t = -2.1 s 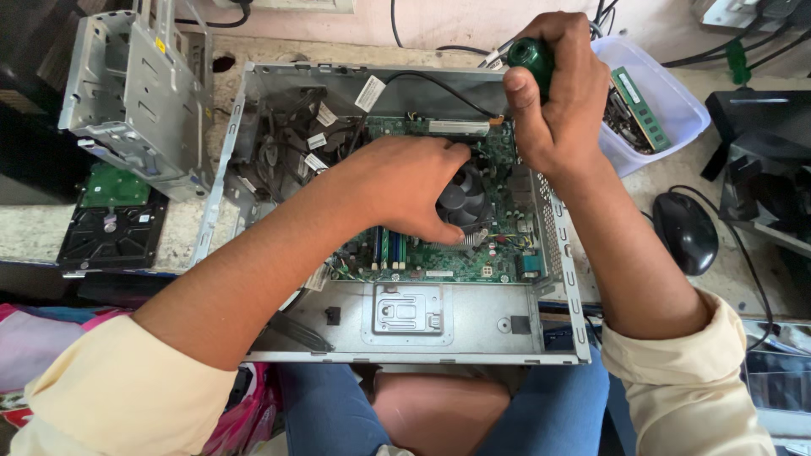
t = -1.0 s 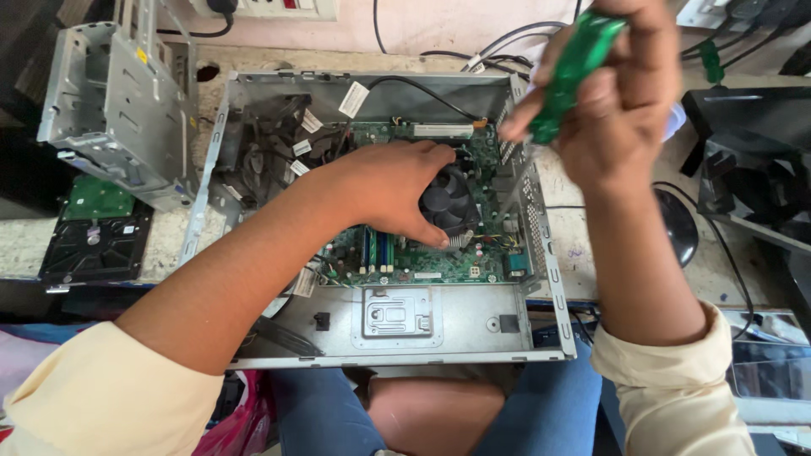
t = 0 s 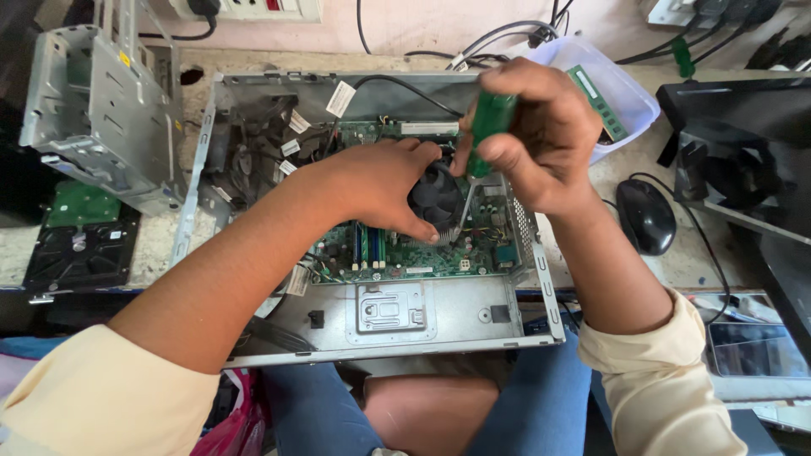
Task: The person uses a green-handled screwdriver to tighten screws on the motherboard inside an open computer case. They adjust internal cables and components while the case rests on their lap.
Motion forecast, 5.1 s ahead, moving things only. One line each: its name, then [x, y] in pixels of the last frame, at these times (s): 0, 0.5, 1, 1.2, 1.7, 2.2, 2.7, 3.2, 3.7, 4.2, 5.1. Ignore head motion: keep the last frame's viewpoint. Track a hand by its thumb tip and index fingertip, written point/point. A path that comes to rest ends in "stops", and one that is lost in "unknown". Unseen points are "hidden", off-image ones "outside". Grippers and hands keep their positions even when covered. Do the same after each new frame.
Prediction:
green-handled screwdriver: [482, 155] [480, 153] [491, 136] [496, 137] [490, 149] [496, 153] [494, 141] [491, 149] [477, 162] [513, 155] [499, 156]
right hand: [489, 146]/[494, 80] [510, 137]/[479, 97] [523, 112]/[495, 77] [528, 110]/[501, 75] [532, 139]/[484, 107] [533, 148]/[511, 88] [518, 117]/[518, 63] [496, 129]/[513, 89] [506, 159]/[411, 122] [556, 133]/[477, 102] [528, 151]/[437, 109]

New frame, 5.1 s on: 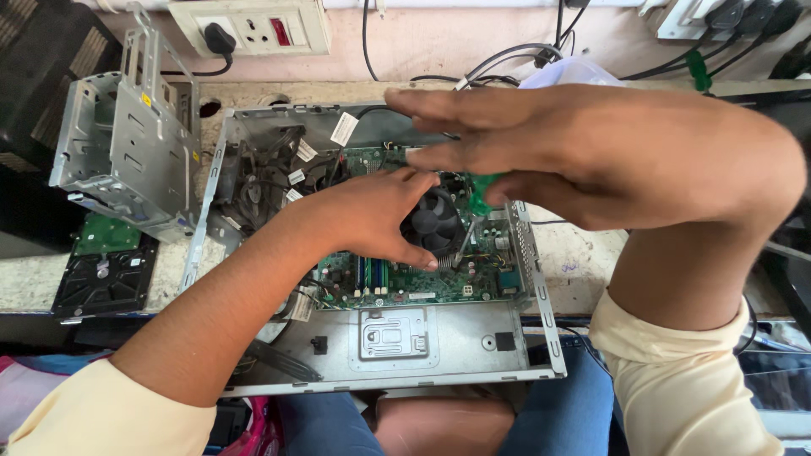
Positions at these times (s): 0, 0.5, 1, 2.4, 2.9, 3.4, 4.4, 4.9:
green-handled screwdriver: [482, 196] [482, 187] [476, 192] [468, 197] [479, 189] [491, 163] [491, 202] [472, 200]
left hand: [428, 272]/[430, 173] [429, 270]/[433, 174] [429, 270]/[434, 176] [424, 271]/[433, 182] [425, 270]/[431, 179] [426, 271]/[433, 178] [491, 235]/[495, 201] [492, 240]/[469, 201]
right hand: [512, 190]/[418, 154] [493, 192]/[434, 117] [490, 173]/[478, 119] [470, 189]/[489, 126] [518, 164]/[480, 111] [468, 176]/[528, 158] [485, 202]/[504, 134] [478, 193]/[500, 135]

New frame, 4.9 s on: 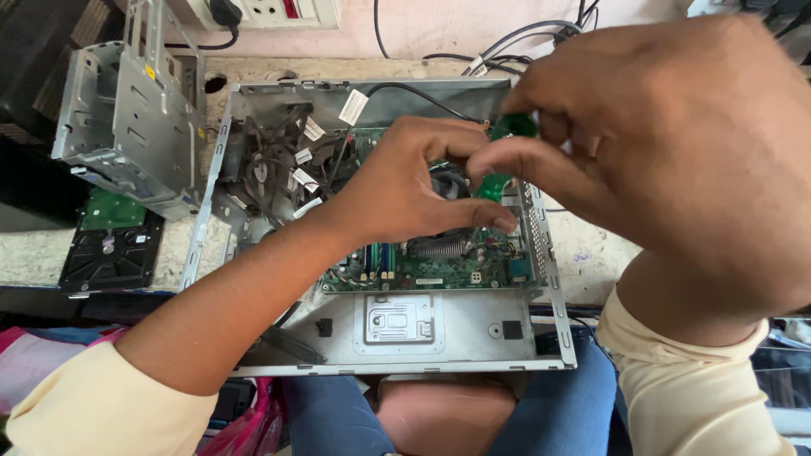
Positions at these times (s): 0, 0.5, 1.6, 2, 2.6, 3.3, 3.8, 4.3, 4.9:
green-handled screwdriver: [493, 185] [500, 183] [399, 69] [402, 84] [398, 86] [405, 88] [412, 93] [398, 100] [408, 90]
left hand: [512, 228]/[488, 186] [493, 207]/[510, 183] [414, 164]/[399, 159] [396, 179]/[402, 170] [393, 180]/[404, 166] [397, 184]/[404, 171] [392, 181]/[406, 172] [398, 192]/[403, 173] [398, 188]/[403, 176]
right hand: [502, 178]/[528, 115] [506, 180]/[512, 119] [372, 33]/outside [376, 43]/[345, 13] [377, 47]/[353, 19] [394, 57]/[384, 24] [403, 59]/[402, 50] [373, 72]/[362, 56] [392, 68]/[409, 44]

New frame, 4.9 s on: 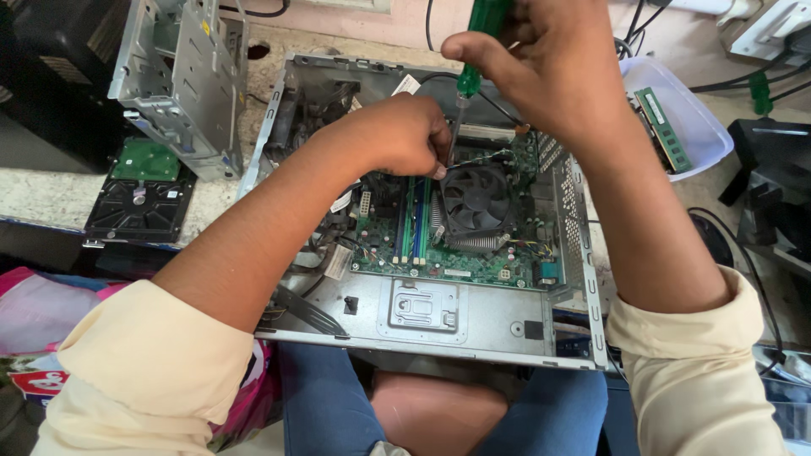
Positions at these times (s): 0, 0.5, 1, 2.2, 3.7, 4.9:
right hand: [467, 49]/[488, 27] [473, 67]/[478, 22] [480, 61]/[485, 25] [481, 37]/[485, 9] [479, 61]/[475, 11] [456, 47]/[454, 5]

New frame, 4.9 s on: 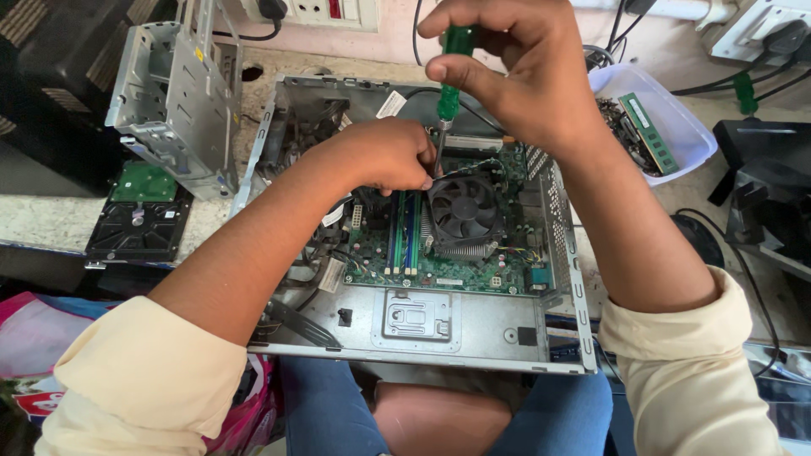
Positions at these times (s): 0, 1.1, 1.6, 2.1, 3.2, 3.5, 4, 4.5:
green-handled screwdriver: [449, 99] [446, 100] [459, 111] [425, 166] [450, 183] [454, 176] [432, 174] [417, 191]
left hand: [426, 186]/[427, 182] [428, 189]/[436, 175] [425, 189]/[433, 176] [430, 173]/[414, 173] [426, 192]/[432, 176] [426, 190]/[435, 178] [427, 179]/[441, 154] [460, 177]/[480, 144]
right hand: [430, 65]/[425, 26] [438, 78]/[426, 18] [483, 60]/[456, 19] [433, 144]/[404, 114] [449, 167]/[480, 117] [445, 143]/[497, 116] [459, 156]/[398, 115] [437, 194]/[382, 161]

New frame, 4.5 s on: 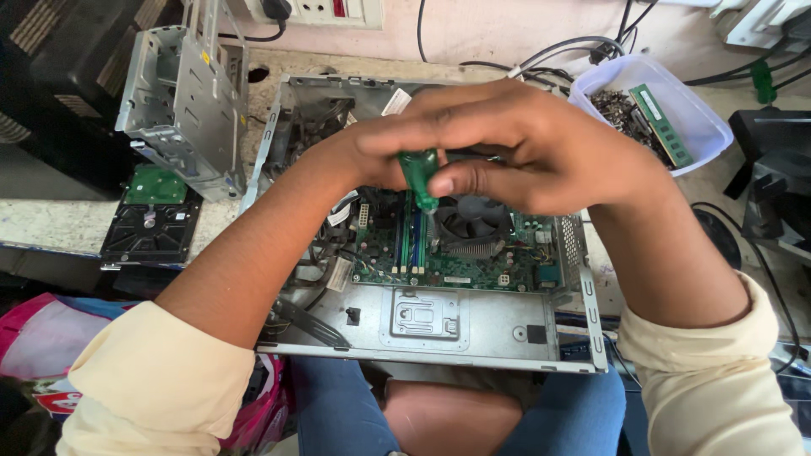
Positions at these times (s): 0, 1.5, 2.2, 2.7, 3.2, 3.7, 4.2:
green-handled screwdriver: [423, 187] [426, 178] [441, 171] [441, 173] [437, 180] [443, 159] [579, 78]
left hand: [467, 172]/[487, 138] [444, 181]/[464, 139] [443, 166]/[447, 138] [446, 181]/[442, 167] [450, 189]/[456, 170] [471, 179]/[493, 140] [460, 187]/[448, 179]
right hand: [444, 190]/[388, 158] [428, 180]/[386, 135] [439, 169]/[401, 108] [433, 204]/[395, 148] [426, 210]/[385, 158] [458, 170]/[402, 113] [581, 67]/[572, 8]

